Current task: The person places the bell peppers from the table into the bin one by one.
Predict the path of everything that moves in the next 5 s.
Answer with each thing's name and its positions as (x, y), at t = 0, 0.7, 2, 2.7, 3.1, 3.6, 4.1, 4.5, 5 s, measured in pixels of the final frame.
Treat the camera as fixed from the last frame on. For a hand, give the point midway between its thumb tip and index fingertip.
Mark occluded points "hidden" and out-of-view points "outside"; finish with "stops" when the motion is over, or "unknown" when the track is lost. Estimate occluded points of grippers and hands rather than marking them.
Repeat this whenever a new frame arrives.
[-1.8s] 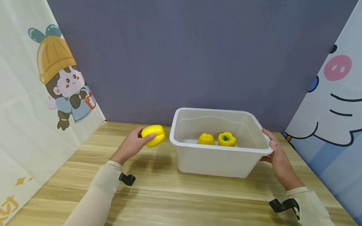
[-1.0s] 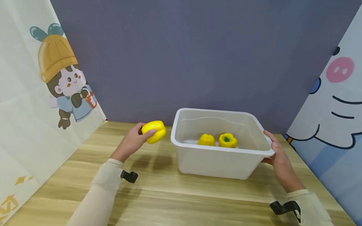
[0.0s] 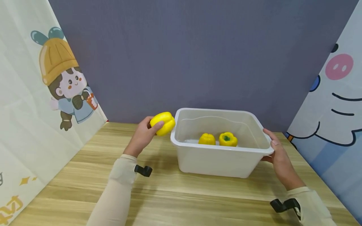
yellow bell pepper: (163, 124) (163, 121) (172, 121) (179, 120) (182, 120) (183, 120) (186, 120) (189, 121) (190, 119)
left hand: (162, 121) (162, 119) (172, 118) (178, 117) (181, 117) (183, 117) (187, 118) (190, 119) (191, 118)

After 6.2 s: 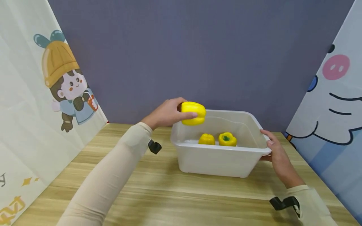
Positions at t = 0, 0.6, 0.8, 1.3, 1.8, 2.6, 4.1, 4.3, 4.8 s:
yellow bell pepper: (193, 114) (198, 109) (200, 109) (202, 109) (206, 111) (212, 113) (214, 123) (215, 123) (217, 130)
left hand: (193, 112) (199, 108) (201, 106) (202, 107) (207, 110) (214, 111) (217, 122) (219, 122) (222, 122)

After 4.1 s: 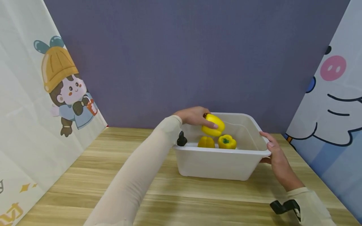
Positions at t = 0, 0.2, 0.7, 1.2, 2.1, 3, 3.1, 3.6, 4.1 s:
yellow bell pepper: (213, 125) (214, 125) (216, 133) hidden hidden hidden hidden hidden hidden
left hand: (216, 124) (217, 124) (220, 124) (220, 122) (214, 120) (207, 121) (207, 121) (200, 120) (189, 117)

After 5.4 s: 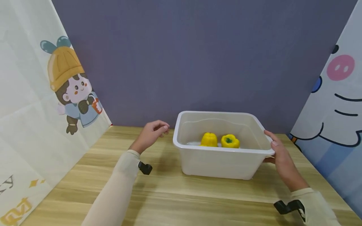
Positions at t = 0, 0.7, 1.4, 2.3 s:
left hand: (170, 128) (167, 133) (164, 136) (164, 138)

